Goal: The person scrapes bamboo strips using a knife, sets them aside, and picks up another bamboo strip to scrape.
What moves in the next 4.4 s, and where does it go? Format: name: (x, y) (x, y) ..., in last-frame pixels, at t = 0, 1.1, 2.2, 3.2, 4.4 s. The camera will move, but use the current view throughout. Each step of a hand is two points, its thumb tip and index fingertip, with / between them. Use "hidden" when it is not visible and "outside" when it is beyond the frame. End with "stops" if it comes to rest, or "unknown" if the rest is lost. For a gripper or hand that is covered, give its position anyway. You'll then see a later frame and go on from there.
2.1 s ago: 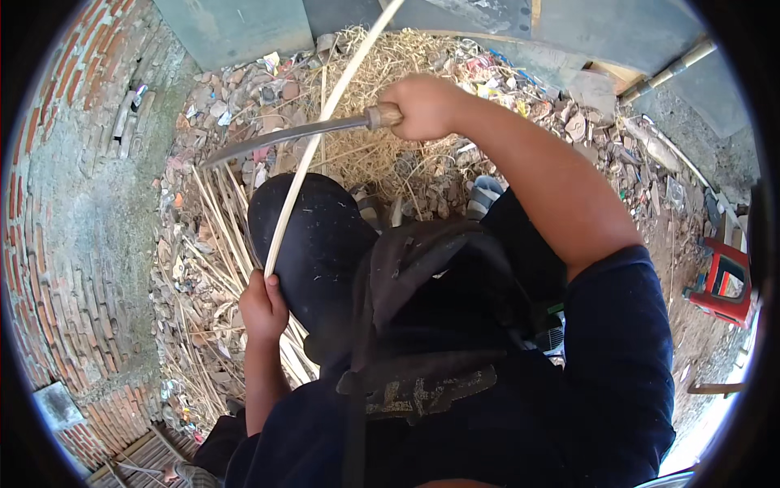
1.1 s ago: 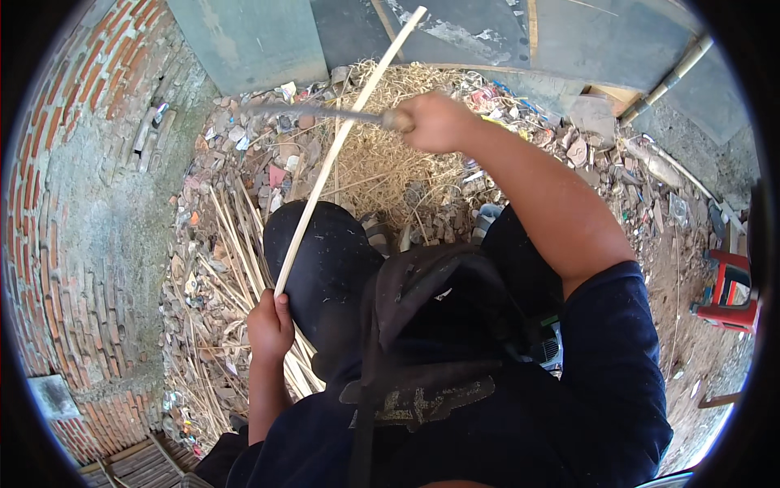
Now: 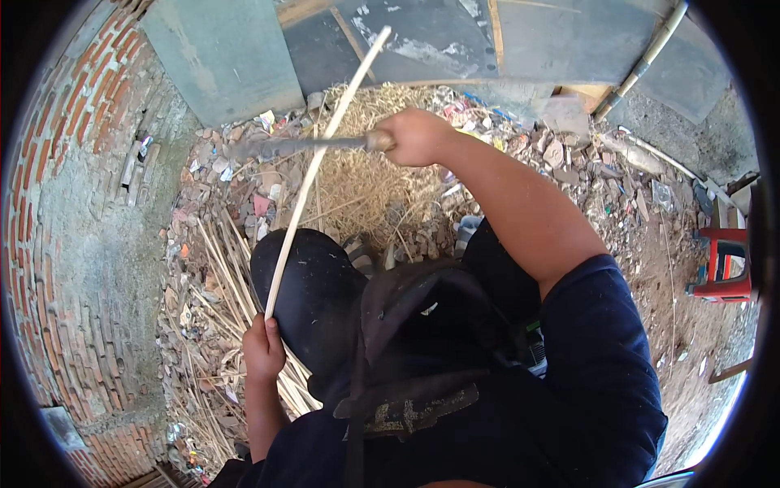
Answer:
curved knife with wooden handle: (317, 144) (307, 152) (307, 157) (314, 178) (292, 222)
long pale bamboo strip: (316, 161) (303, 169) (308, 163) (324, 165) (317, 180)
right hand: (390, 156)/(385, 151) (380, 158)/(382, 157) (389, 151)/(388, 148) (389, 148)/(394, 145) (372, 193)/(369, 187)

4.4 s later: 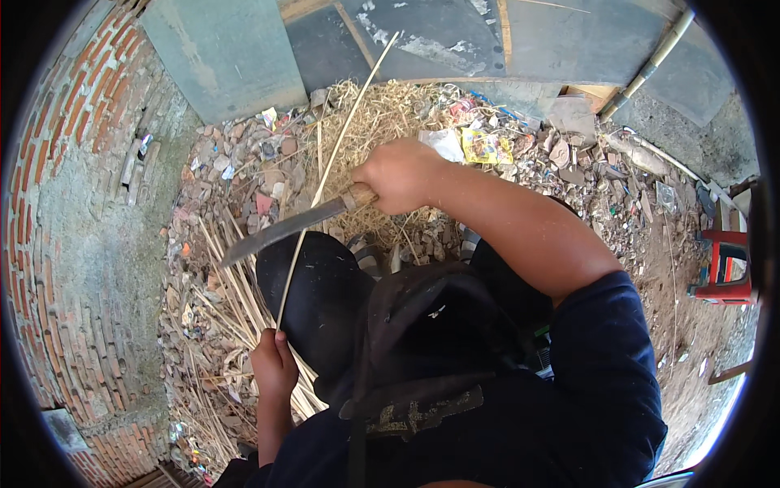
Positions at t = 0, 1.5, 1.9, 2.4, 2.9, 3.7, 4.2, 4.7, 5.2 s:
curved knife with wooden handle: (300, 222) (285, 200) (287, 217) (295, 213) (297, 196) (317, 134) (300, 150) (297, 213) (303, 215)
right hand: (384, 193)/(380, 186) (376, 195)/(369, 190) (375, 200)/(368, 195) (384, 188)/(377, 183) (383, 187)/(380, 180) (398, 156)/(392, 152) (388, 161)/(383, 157) (390, 186)/(381, 180) (388, 179)/(380, 175)

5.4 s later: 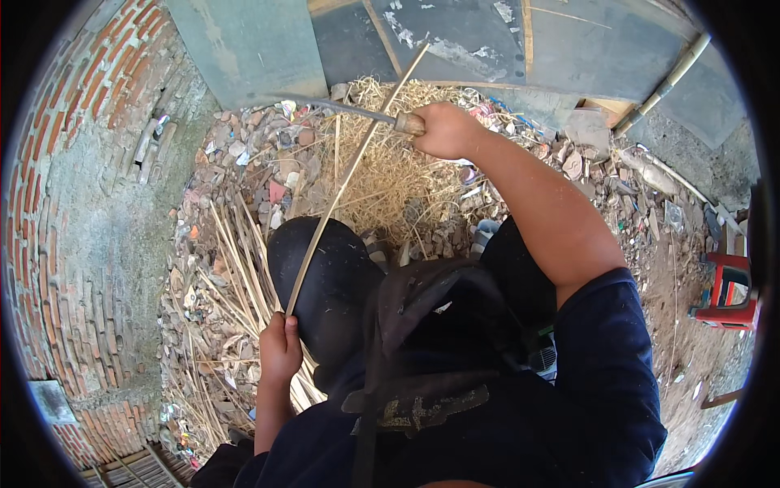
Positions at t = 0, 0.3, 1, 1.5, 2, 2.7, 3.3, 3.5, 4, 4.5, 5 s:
curved knife with wooden handle: (345, 109) (317, 192) (305, 192) (309, 177) (329, 142) (323, 155) (330, 154) (328, 155) (330, 140) (348, 55) (337, 70)
long pale bamboo strip: (347, 177) (341, 170) (335, 168) (329, 164) (336, 167) (331, 163) (346, 177) (337, 167) (337, 165) (345, 172) (346, 175)
left hand: (291, 315)/(289, 332) (292, 315)/(290, 331) (288, 315)/(287, 332) (287, 310)/(287, 326) (286, 309)/(285, 328) (283, 310)/(283, 328) (278, 309)/(275, 325) (280, 311)/(280, 329) (280, 311)/(283, 329) (288, 328)/(295, 345) (291, 334)/(302, 348)
right hand: (417, 142)/(414, 141) (409, 182)/(398, 179) (399, 179)/(393, 172) (398, 175)/(391, 168) (405, 158)/(408, 154) (409, 168)/(404, 165) (420, 160)/(416, 154) (419, 157)/(413, 152) (417, 155)/(411, 149) (390, 131)/(402, 129) (387, 139)/(396, 136)

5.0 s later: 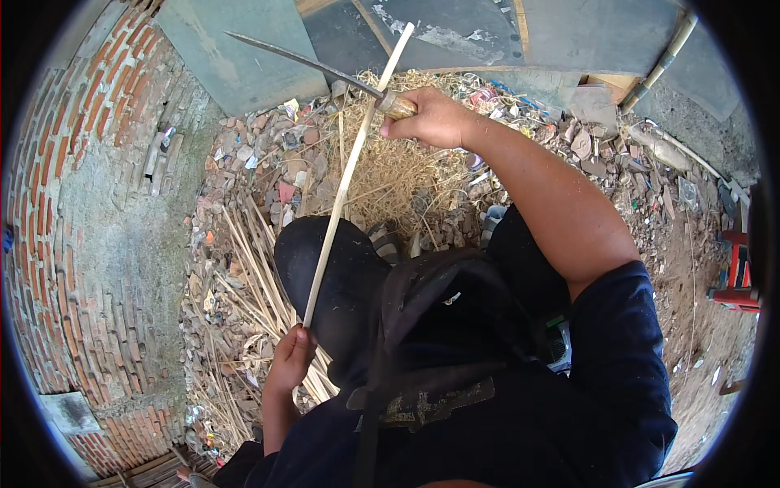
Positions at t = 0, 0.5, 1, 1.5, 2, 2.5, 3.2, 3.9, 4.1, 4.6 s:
curved knife with wooden handle: (327, 70) (330, 87) (329, 154) (321, 170) (319, 188) (335, 146) (319, 197) (366, 91) (318, 190) (322, 201)
left hand: (302, 330)/(315, 343) (306, 332)/(315, 346) (308, 324)/(311, 341) (312, 322)/(308, 334) (310, 323)/(305, 336) (307, 320)/(303, 333) (305, 322)/(302, 337) (309, 316)/(303, 331) (309, 323)/(303, 337) (297, 322)/(307, 341)
right hand: (382, 132)/(392, 128) (386, 138)/(400, 134) (410, 158)/(408, 151) (408, 169)/(403, 163) (408, 167)/(403, 160) (414, 156)/(410, 152) (400, 164)/(397, 163) (423, 136)/(424, 135) (403, 164)/(398, 159) (404, 168)/(397, 164)

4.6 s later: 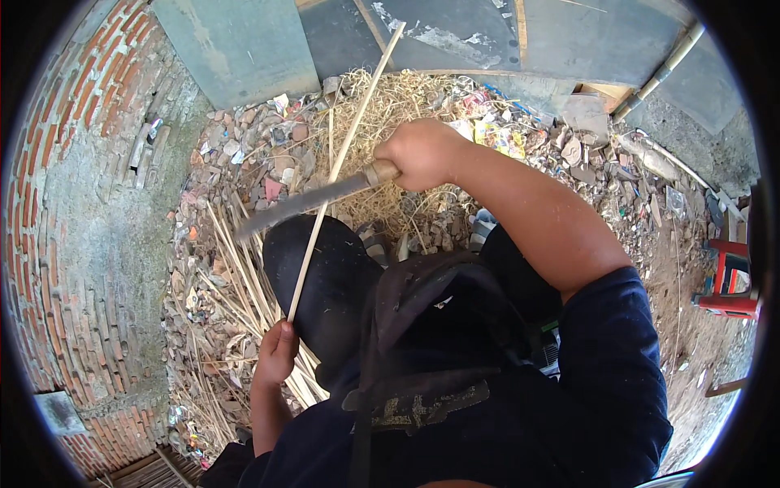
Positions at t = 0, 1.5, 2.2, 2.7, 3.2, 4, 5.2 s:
curved knife with wooden handle: (317, 198) (308, 184) (304, 185) (323, 152) (310, 197) (307, 194) (354, 91)
long pale bamboo strip: (335, 171) (326, 169) (327, 171) (339, 166) (334, 169) (335, 158) (336, 155)
left hand: (285, 321)/(295, 342) (289, 318)/(292, 333) (291, 321)/(290, 335) (290, 315)/(290, 330) (290, 318)/(289, 333) (292, 314)/(292, 327) (290, 311)/(290, 326)
right hand: (403, 168)/(395, 163) (399, 176)/(394, 170) (396, 173)/(393, 167) (409, 158)/(405, 152) (401, 167)/(396, 163) (397, 164)/(391, 159) (433, 118)/(427, 113)

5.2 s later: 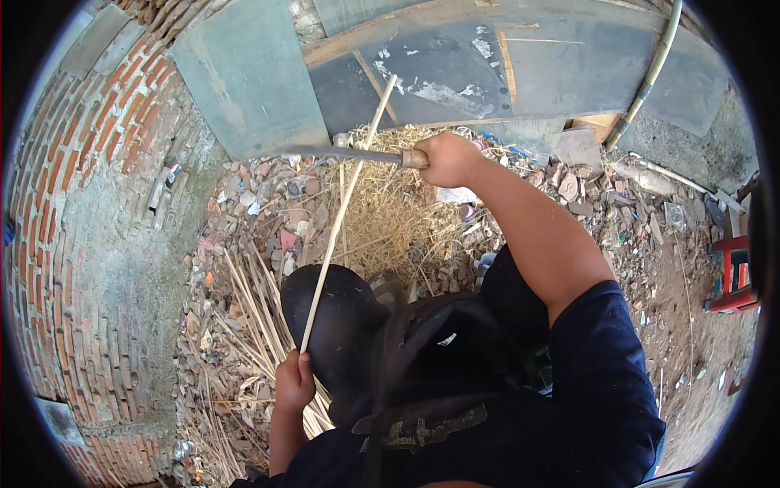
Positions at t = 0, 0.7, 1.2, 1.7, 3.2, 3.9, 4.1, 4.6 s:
curved knife with wooden handle: (353, 154) (344, 164) (369, 138) (433, 81) (466, 76) (474, 83) (470, 86) (505, 98)
left hand: (304, 354)/(304, 368) (301, 357)/(300, 371) (308, 368)/(300, 375) (302, 377)/(297, 389) (210, 375)/(210, 382) (328, 408)/(313, 415) (333, 406)/(321, 413) (309, 382)/(290, 384)
right hand: (425, 174)/(419, 169) (423, 175)/(420, 170) (441, 157)/(438, 151) (476, 129)/(475, 120) (493, 131)/(502, 130) (498, 135)/(507, 135) (495, 136)/(504, 136) (529, 141)/(539, 139)

